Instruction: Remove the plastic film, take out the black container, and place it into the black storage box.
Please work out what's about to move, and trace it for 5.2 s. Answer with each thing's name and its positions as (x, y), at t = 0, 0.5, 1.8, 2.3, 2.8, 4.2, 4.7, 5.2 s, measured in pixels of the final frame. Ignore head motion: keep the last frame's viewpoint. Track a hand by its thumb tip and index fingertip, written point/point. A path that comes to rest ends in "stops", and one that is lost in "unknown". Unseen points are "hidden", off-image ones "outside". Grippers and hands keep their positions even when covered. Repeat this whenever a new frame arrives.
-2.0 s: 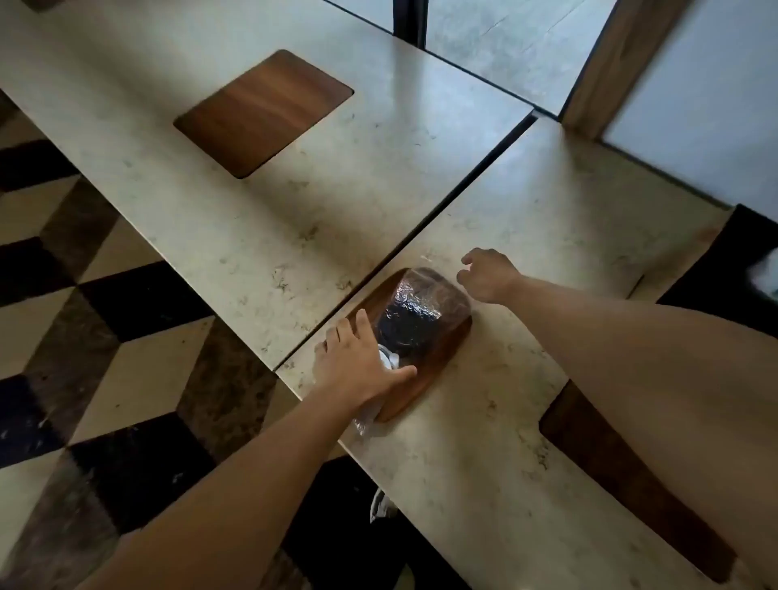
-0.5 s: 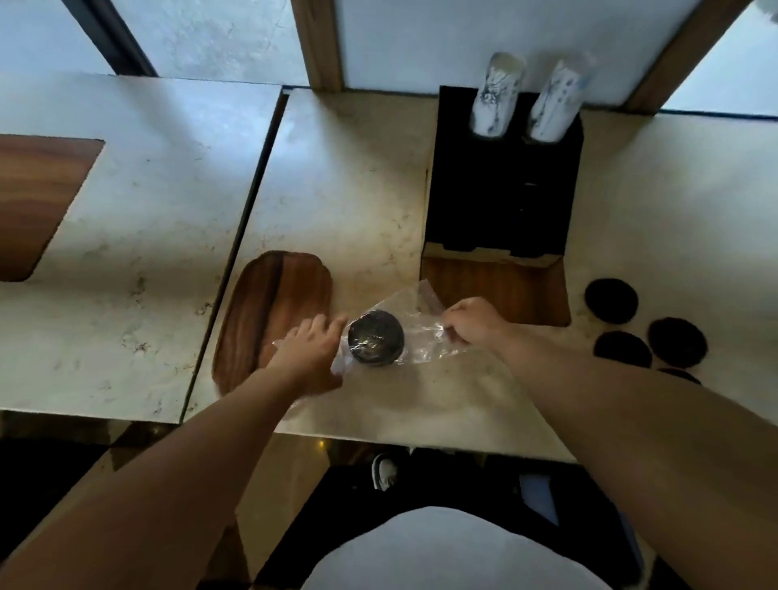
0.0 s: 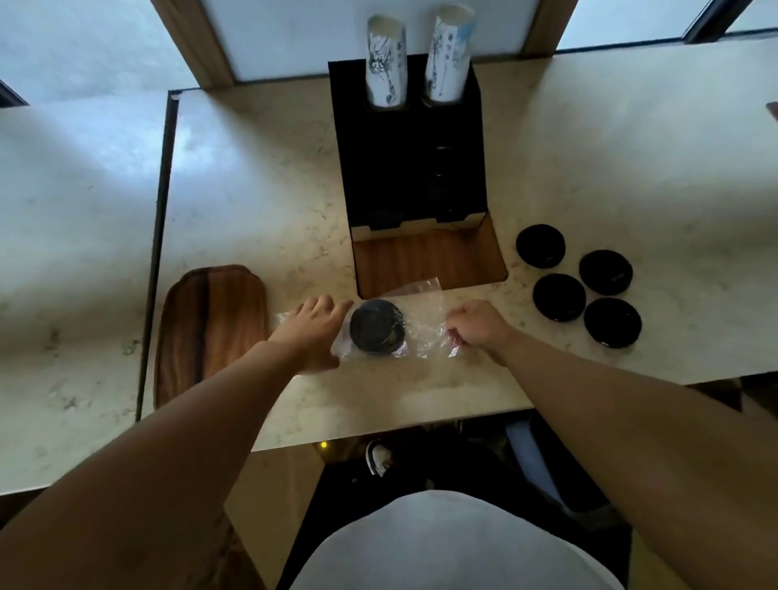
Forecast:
clear plastic bag: (395, 326) (401, 328) (411, 326) (416, 324) (408, 325) (389, 324) (393, 321) (405, 302)
round black lid-like container: (377, 326) (384, 325) (392, 325) (391, 323) (387, 325) (409, 318) (439, 308) (482, 287)
white plastic lid: hidden hidden (316, 329) (316, 329) (316, 329) (331, 313) (336, 306) (412, 284)
left hand: (339, 365)/(349, 300) (353, 373)/(356, 293) (403, 352)/(393, 291) (403, 363)/(384, 281) (388, 362)/(373, 294) (379, 322)/(378, 319) (384, 331)/(378, 310) (424, 300)/(404, 276)
right hand: (454, 327)/(449, 330) (456, 317)/(454, 321) (477, 306)/(480, 311) (480, 293)/(483, 289) (458, 310)/(446, 311) (429, 310)/(429, 322) (460, 302)/(458, 311) (501, 279)/(499, 285)

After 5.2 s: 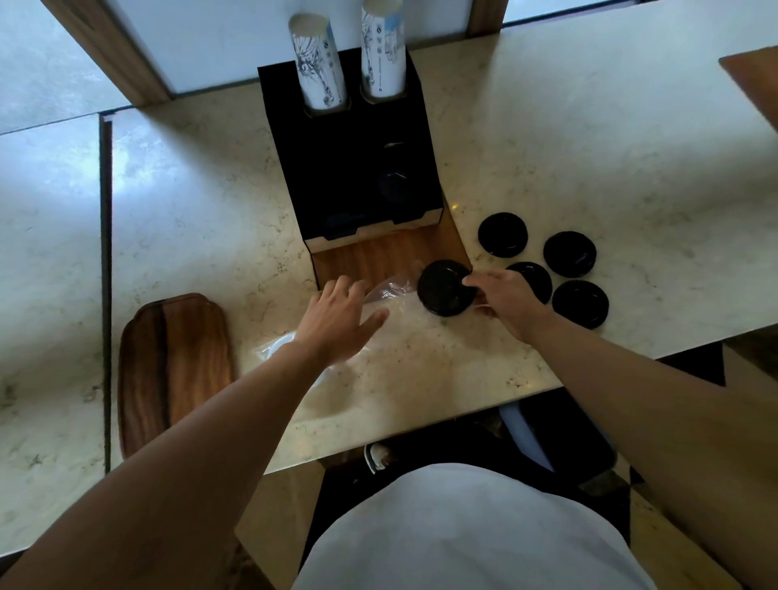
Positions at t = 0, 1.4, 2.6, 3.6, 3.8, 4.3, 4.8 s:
clear plastic bag: (371, 310) (378, 323) (378, 323) (378, 323) (378, 323) (378, 323) (361, 335)
round black lid-like container: (445, 287) (404, 230) (390, 183) (388, 182) (388, 182) (396, 177) (396, 179)
left hand: (385, 310)/(364, 285) (381, 229)/(375, 226) (392, 198)/(393, 202) (380, 194)/(381, 201) (378, 195)/(381, 204) (367, 203)/(378, 209) (356, 309)/(310, 288)
right hand: (463, 277)/(462, 283) (428, 214)/(430, 213) (400, 163)/(388, 154) (396, 160)/(393, 151) (399, 161)/(395, 146) (416, 167)/(411, 157) (438, 259)/(431, 258)

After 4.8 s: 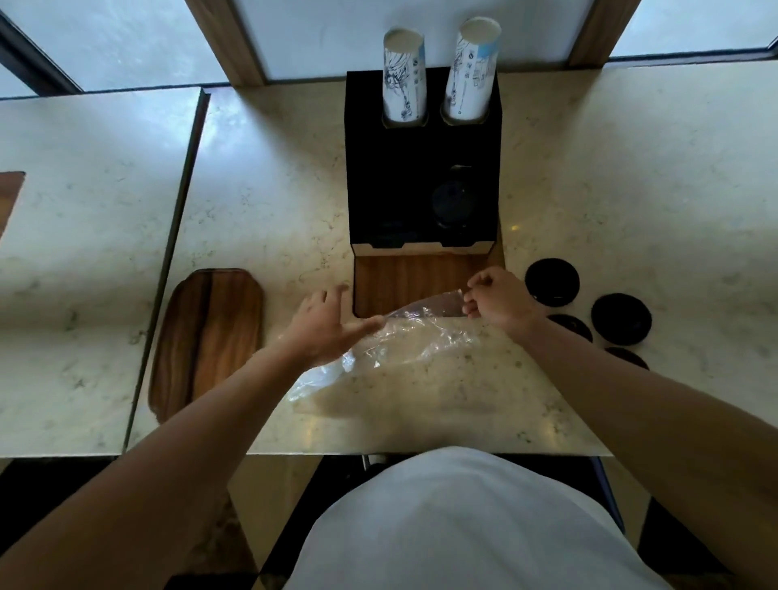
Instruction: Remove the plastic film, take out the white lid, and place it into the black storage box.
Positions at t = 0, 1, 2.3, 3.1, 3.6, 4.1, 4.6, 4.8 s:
clear plastic bag: (383, 347) (387, 363) (398, 363) (399, 373) (384, 372) (366, 368) (362, 357) (362, 355)
white plastic lid: (314, 377) (348, 369) (366, 362) (401, 360) (400, 359) (397, 365) (420, 332) (432, 319)
left hand: (383, 324)/(345, 291) (321, 383)/(317, 342) (346, 398)/(351, 333) (356, 363)/(355, 370) (354, 364)/(355, 370) (360, 381)/(360, 349) (337, 367)/(337, 337) (343, 372)/(336, 334)
right hand: (477, 291)/(470, 289) (458, 335)/(442, 328) (457, 346)/(443, 344) (445, 357)/(434, 343) (422, 349)/(419, 344) (412, 358)/(410, 350) (436, 325)/(440, 313) (452, 311)/(456, 304)

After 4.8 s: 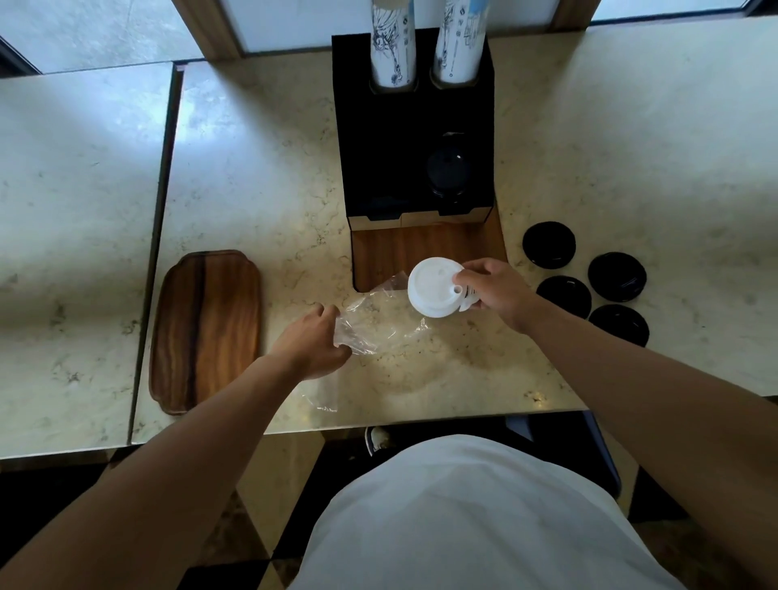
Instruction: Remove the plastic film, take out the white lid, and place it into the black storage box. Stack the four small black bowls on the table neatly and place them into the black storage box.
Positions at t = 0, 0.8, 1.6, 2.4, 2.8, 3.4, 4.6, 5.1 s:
clear plastic bag: (367, 328) (353, 345) (353, 345) (353, 345) (353, 345) (353, 345) (361, 351) (350, 340)
white plastic lid: (436, 287) (407, 233) (382, 180) (382, 183) stops
left hand: (349, 346)/(338, 311) (393, 234)/(392, 235) (355, 173)/(359, 181) (357, 136)/(367, 176) (364, 130)/(366, 173) (339, 176)/(345, 209) (286, 396)/(297, 404) (287, 416)/(289, 406)
right hand: (455, 278)/(458, 271) (428, 219)/(435, 218) (407, 159)/(408, 153) (384, 191)/(388, 189) (376, 183)/(375, 190) (402, 215)/(397, 211) (408, 310)/(415, 313) (407, 308)/(397, 292)

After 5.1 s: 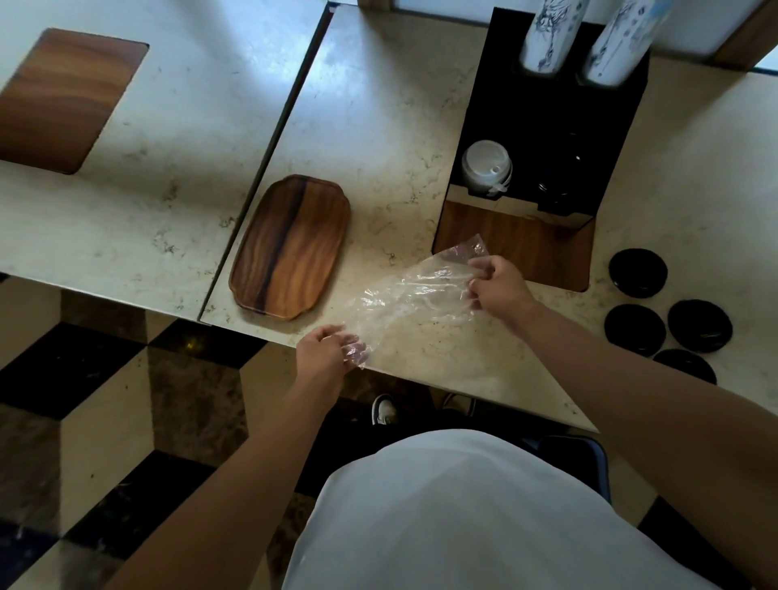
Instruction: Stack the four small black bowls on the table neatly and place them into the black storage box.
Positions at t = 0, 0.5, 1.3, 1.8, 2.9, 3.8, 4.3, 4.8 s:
clear plastic bag: (413, 298) (396, 303) (373, 244) stops
small black bowl: (684, 369) (684, 369) (684, 369) (684, 369) (709, 381) (623, 313) (583, 289) (604, 283)
small black bowl: (635, 330) (635, 330) (635, 330) (635, 330) (635, 330) (635, 330) (624, 327) (580, 294)
left hand: (340, 343)/(344, 336) (326, 364)/(335, 349) (354, 321)/(356, 351) (429, 306)/(434, 322) (640, 354)/(629, 362) (588, 307)/(585, 305) (555, 282)/(546, 282) (581, 261)/(573, 279)
right hand: (479, 285)/(474, 268) (469, 243)/(469, 230) (474, 264)/(472, 259) (528, 289)/(522, 286) (687, 381)/(704, 380) (636, 328)/(635, 332) (643, 311)/(649, 304) (615, 280)/(615, 287)

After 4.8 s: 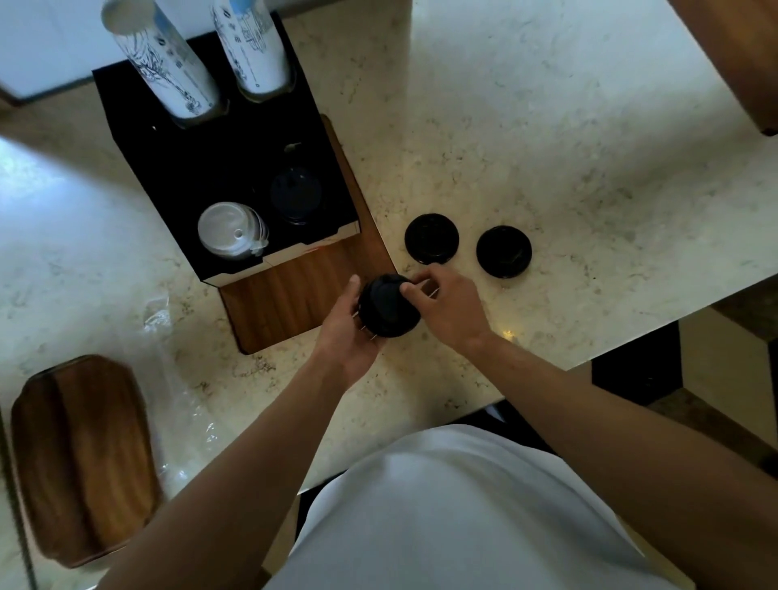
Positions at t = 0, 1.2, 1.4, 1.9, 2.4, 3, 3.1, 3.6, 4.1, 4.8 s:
small black bowl: (390, 304) (363, 291) (359, 290) (358, 287) hidden hidden hidden hidden hidden hidden
small black bowl: (432, 238) (436, 223) (438, 224) (387, 245) (384, 291) (433, 296) (435, 297) (442, 299) (425, 297) (399, 308)
small black bowl: (503, 251) (503, 251) (503, 251) (503, 251) (503, 251) (503, 251) (503, 251) (503, 251) (504, 250) (421, 282)
left hand: (366, 283)/(377, 293) (360, 288)/(355, 279) (356, 286)/(351, 277) (330, 269)/(349, 271) (386, 287)/(384, 277) (437, 291)/(439, 283) (441, 292)/(439, 284) (446, 290)/(444, 286) (428, 295)/(427, 284) (375, 271)/(404, 286)
right hand: (404, 282)/(411, 283) (444, 213)/(436, 199) (447, 204)/(442, 186) (405, 227)/(408, 227) (400, 276)/(407, 262) (454, 282)/(453, 264) (456, 284)/(455, 266) (460, 281)/(463, 271) (512, 248)/(534, 247) (437, 279)/(443, 268)

